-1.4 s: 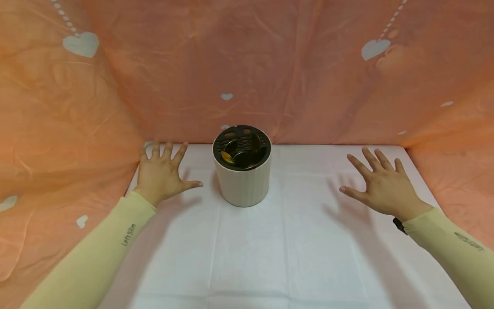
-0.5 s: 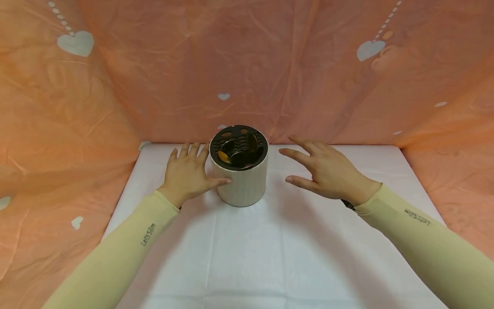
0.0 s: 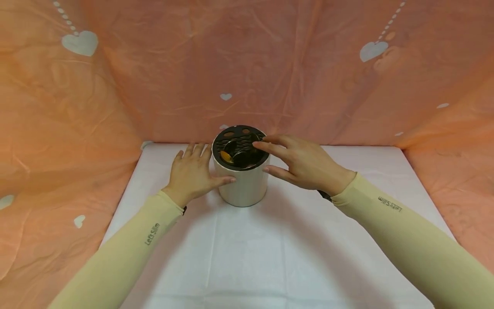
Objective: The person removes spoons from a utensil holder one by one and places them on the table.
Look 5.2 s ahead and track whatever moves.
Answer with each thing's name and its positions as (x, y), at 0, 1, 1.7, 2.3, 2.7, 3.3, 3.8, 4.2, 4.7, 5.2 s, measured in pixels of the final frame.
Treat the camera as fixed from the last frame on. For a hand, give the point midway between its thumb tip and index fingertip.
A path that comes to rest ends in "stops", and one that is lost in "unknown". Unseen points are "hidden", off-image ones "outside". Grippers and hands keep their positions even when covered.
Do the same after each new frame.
long gold spoon: (255, 145) (255, 147) (257, 137) (267, 127) (282, 117) (310, 134) (310, 160) (300, 177) (290, 191) (290, 195)
right hand: (258, 158) (256, 150) (258, 134) (276, 109) (298, 90) (322, 106) (316, 136) (301, 153) (287, 166) (286, 170)

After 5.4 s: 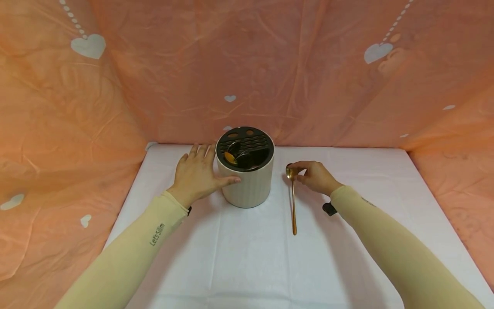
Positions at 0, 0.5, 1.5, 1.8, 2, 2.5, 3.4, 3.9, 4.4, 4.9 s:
right hand: (289, 174) (290, 177) (291, 182) (294, 181) (297, 179) (308, 169) (285, 158) (268, 173) (254, 176) (259, 162)

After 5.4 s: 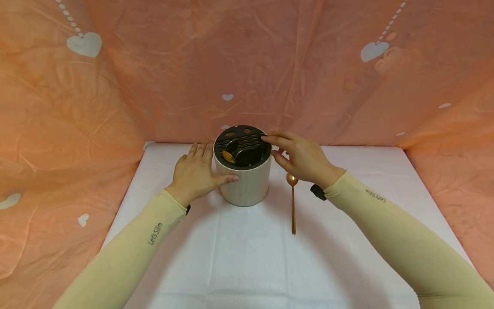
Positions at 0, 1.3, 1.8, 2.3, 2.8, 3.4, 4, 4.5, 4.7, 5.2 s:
black-handled silver spoon: (267, 146) (282, 128) (296, 146) (303, 163) (311, 181) (309, 193) (308, 199) stops
right hand: (264, 146) (297, 105) (303, 118) (304, 139) (308, 159) (304, 171) (306, 177) stops

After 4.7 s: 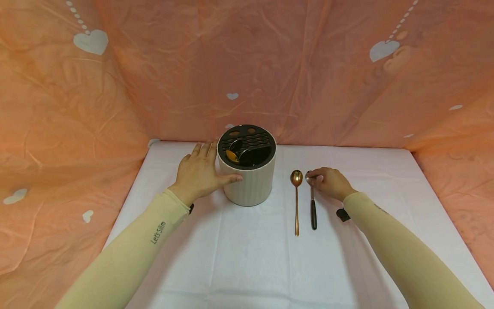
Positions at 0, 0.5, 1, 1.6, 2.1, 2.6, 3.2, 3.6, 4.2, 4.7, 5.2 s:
white-handled silver spoon: hidden hidden hidden hidden hidden hidden hidden hidden hidden (260, 151) (270, 149)
right hand: (308, 178) (309, 179) (311, 178) (317, 170) (311, 159) (291, 154) (267, 152) (251, 158) (246, 160) (259, 153) (268, 150)

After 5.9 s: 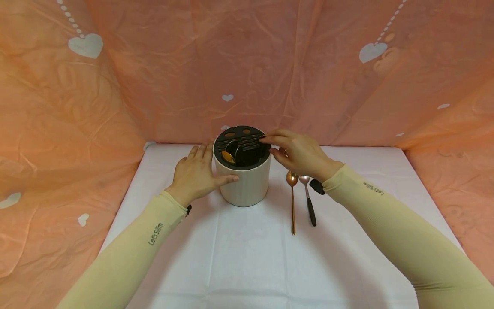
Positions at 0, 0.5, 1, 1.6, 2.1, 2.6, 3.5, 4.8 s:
white-handled silver spoon: (266, 147) (264, 143) (272, 134) (293, 142) (293, 177) (320, 192) (323, 196) (321, 197)
right hand: (263, 146) (269, 131) (285, 114) (304, 115) (305, 152) (318, 170) (317, 176) (318, 178)

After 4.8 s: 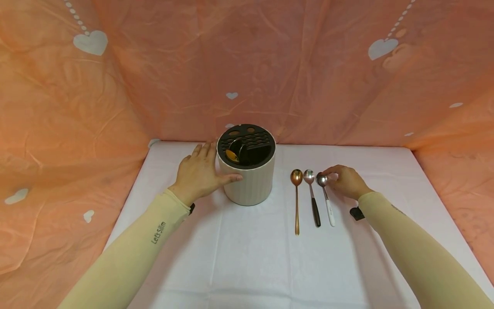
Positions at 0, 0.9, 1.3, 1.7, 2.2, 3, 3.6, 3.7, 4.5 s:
white-handled silver spoon: (327, 199) (328, 210) stops
dark shiny metal spoon: hidden hidden hidden (243, 151) (243, 151) (243, 151) (245, 152) (245, 152) (269, 145)
right hand: (323, 178) (323, 162) (313, 157) (297, 153) (272, 149) (244, 153) (244, 156) (244, 157) (268, 145)

